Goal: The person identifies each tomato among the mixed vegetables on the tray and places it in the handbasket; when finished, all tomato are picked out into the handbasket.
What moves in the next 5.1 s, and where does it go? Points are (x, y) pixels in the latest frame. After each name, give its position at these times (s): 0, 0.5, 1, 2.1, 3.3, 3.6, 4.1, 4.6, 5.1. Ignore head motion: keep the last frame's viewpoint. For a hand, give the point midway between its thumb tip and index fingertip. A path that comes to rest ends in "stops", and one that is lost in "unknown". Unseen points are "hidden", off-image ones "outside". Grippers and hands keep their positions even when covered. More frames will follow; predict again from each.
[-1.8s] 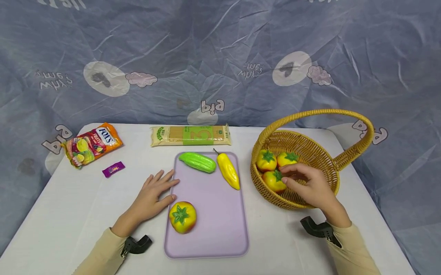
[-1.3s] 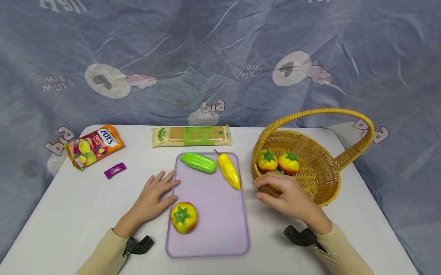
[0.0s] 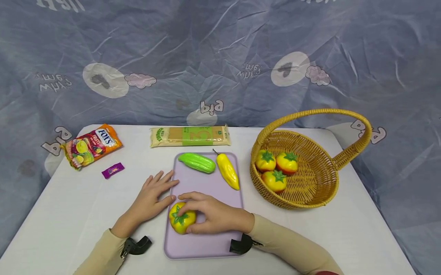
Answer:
yellow-red tomato with green leaves: (182, 218) (182, 218) (182, 218) (182, 218) (183, 218) (184, 218) (204, 205) (245, 187) (276, 177)
right hand: (188, 225) (187, 227) (187, 228) (185, 226) (186, 227) (187, 226) (207, 213) (249, 194) (280, 182)

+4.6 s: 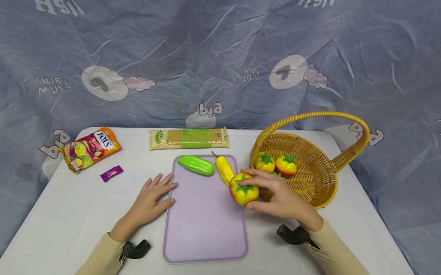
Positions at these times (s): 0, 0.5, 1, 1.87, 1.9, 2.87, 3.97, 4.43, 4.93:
yellow-red tomato with green leaves: (244, 189) (275, 179) (291, 177) (300, 181) (300, 182) (298, 186) stops
right hand: (248, 196) (279, 184) (294, 181) (302, 185) (302, 185) (302, 191) (299, 187) stops

